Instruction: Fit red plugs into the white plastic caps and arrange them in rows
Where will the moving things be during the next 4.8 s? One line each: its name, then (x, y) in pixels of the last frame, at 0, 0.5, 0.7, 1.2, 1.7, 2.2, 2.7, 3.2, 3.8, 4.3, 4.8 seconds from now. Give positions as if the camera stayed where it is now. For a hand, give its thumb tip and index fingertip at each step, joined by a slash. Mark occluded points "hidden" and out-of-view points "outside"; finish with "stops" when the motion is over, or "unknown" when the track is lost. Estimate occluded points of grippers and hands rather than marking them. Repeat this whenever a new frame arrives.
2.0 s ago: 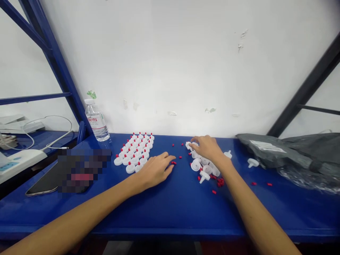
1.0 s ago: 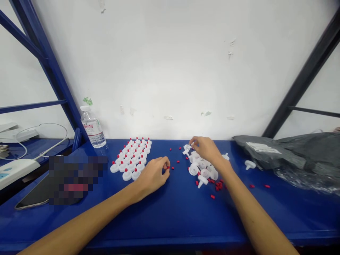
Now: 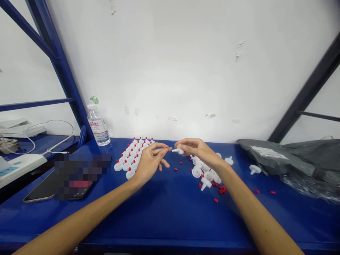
white plastic nozzle cap: (180, 151) (177, 149) (178, 149) (177, 154) (178, 155) (172, 149) (130, 155) (118, 174) (121, 174) stops
small red plug: (170, 149) (172, 150) (173, 151) (171, 157) (171, 158) (166, 147) (130, 149) (116, 167) (120, 168) (123, 168) (123, 168)
left hand: (170, 147)/(168, 148) (172, 150)/(171, 151) (172, 151)/(173, 151) (174, 158)/(173, 158) (174, 158)/(173, 158) (168, 147)/(167, 146) (131, 152)/(132, 151) (118, 169)/(122, 166) (132, 172)/(134, 163) (175, 170)/(176, 164) (177, 167)/(179, 167)
right hand: (180, 146)/(176, 146) (178, 148)/(174, 146) (180, 151)/(175, 145) (179, 158)/(173, 150) (180, 157)/(174, 150) (177, 141)/(170, 140) (181, 136)/(176, 141) (176, 141)/(172, 147) (199, 139)/(198, 142) (191, 154)/(198, 156) (192, 154)/(198, 158)

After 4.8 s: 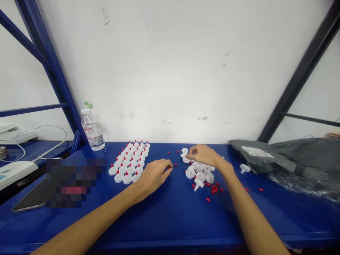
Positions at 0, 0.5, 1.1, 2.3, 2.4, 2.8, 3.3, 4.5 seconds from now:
white plastic nozzle cap: (187, 159) (176, 160) (174, 159) (170, 158) (169, 159) (170, 162) (171, 163) (161, 162)
small red plug: (171, 168) (168, 158) (169, 159) (167, 153) (167, 154) (169, 157) (170, 158) (161, 154)
left hand: (171, 169)/(173, 169) (168, 156)/(168, 158) (168, 156)/(169, 158) (174, 160)/(168, 149) (174, 161)/(169, 150) (174, 166)/(170, 152) (175, 169)/(173, 154) (165, 153)/(165, 154)
right hand: (186, 156)/(191, 160) (177, 158)/(178, 162) (175, 159)/(176, 162) (170, 161)/(172, 156) (170, 162)/(171, 154) (172, 168)/(167, 152) (172, 170)/(169, 155) (170, 168)/(168, 155)

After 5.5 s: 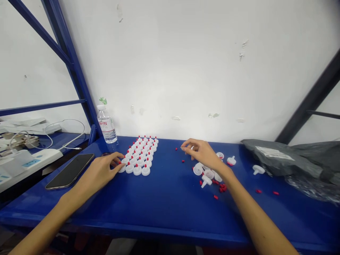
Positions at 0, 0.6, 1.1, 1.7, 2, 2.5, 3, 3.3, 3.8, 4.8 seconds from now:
white plastic nozzle cap: hidden (198, 159) (197, 164) (194, 162) (192, 154) (192, 151) (190, 146) (189, 146) (188, 145) (191, 153)
small red plug: (183, 161) (183, 161) hidden hidden hidden hidden hidden (183, 154) (182, 149) (188, 159)
left hand: (124, 162)/(124, 159) (182, 165)/(185, 161) (181, 163)/(182, 162) (176, 160)/(176, 161) (171, 160)/(175, 163) (166, 162)/(171, 165) (187, 165)/(187, 168) (184, 154)/(185, 153) (183, 149)/(183, 148) (191, 160)/(190, 155)
right hand: (183, 149)/(182, 149) (188, 160)/(192, 160) (191, 168)/(196, 169) (188, 158)/(195, 163) (188, 149)/(192, 154) (187, 146)/(191, 151) (188, 146)/(187, 144) (188, 143)/(186, 144) (188, 143)/(185, 142) (194, 154)/(186, 150)

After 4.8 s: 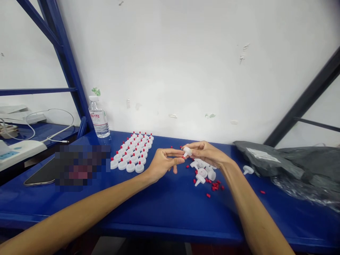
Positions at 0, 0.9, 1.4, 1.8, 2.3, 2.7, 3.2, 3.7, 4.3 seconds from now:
white plastic nozzle cap: (187, 152) (185, 150) (176, 155) (138, 178) (137, 177) stops
small red plug: (184, 157) (181, 150) (172, 151) (136, 173) (136, 171) stops
white plastic nozzle cap: hidden hidden hidden hidden hidden (198, 158) (191, 150) (187, 148) (186, 151)
small red plug: (188, 166) (188, 166) (188, 166) (188, 166) (188, 166) (188, 166) (186, 166) (181, 154) (182, 151)
left hand: (187, 159)/(185, 154) (181, 150)/(180, 150) (172, 154)/(175, 155) (135, 173)/(141, 173) (159, 170)/(161, 167) (188, 169)/(186, 165) (187, 168)/(187, 168) (182, 153)/(181, 154) (182, 152)/(181, 152)
right hand: (190, 152)/(182, 149) (186, 151)/(182, 148) (189, 140)/(184, 143) (185, 142)/(183, 145) (192, 145)/(190, 148) (194, 167)/(193, 163) (189, 149)/(193, 151) (187, 153)/(186, 143) (184, 158)/(182, 148)

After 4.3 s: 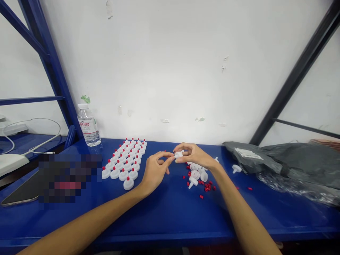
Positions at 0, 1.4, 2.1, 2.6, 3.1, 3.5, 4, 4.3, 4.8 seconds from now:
white plastic nozzle cap: (178, 155) (176, 159) (175, 159) (166, 151) (116, 186) (120, 183) stops
small red plug: (174, 155) (174, 152) (175, 153) (162, 144) (115, 179) (117, 178) stops
left hand: (175, 156)/(174, 157) (177, 163)/(177, 152) (178, 164)/(181, 151) (164, 148)/(165, 144) (118, 179)/(122, 170) (126, 176)/(129, 168) (179, 177)/(183, 174) (182, 178)/(183, 177) (180, 180)/(181, 180)
right hand: (177, 162)/(175, 153) (176, 161)/(177, 161) (177, 161)/(173, 155) (178, 146)/(169, 149) (176, 142)/(172, 151) (179, 148)/(178, 151) (185, 153)/(187, 154) (184, 155)/(186, 155) (182, 153)/(183, 154)

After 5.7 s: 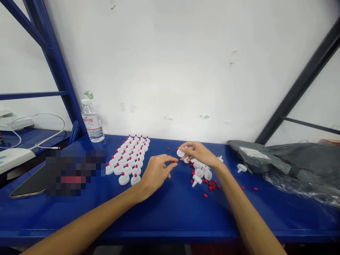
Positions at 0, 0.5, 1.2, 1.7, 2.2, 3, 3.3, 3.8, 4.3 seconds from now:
white plastic nozzle cap: (181, 152) (178, 158) (179, 158) (180, 155) (177, 158) (175, 159) (175, 160) (175, 158) (141, 133)
small red plug: (176, 161) (174, 160) (174, 160) (179, 160) (180, 165) (179, 166) (179, 168) (180, 163) (131, 130)
left hand: (177, 162)/(179, 162) (173, 163)/(176, 162) (173, 161)/(174, 161) (179, 157)/(175, 149) (185, 167)/(181, 157) (181, 168)/(178, 159) (180, 169)/(178, 160) (178, 166)/(181, 152) (142, 133)/(145, 129)
right hand: (180, 148)/(179, 150) (176, 155)/(178, 158) (177, 155)/(184, 157) (180, 152)/(186, 156) (179, 157)/(172, 143) (178, 159)/(169, 145) (178, 159)/(169, 146) (177, 154)/(171, 145) (179, 146)/(171, 139)

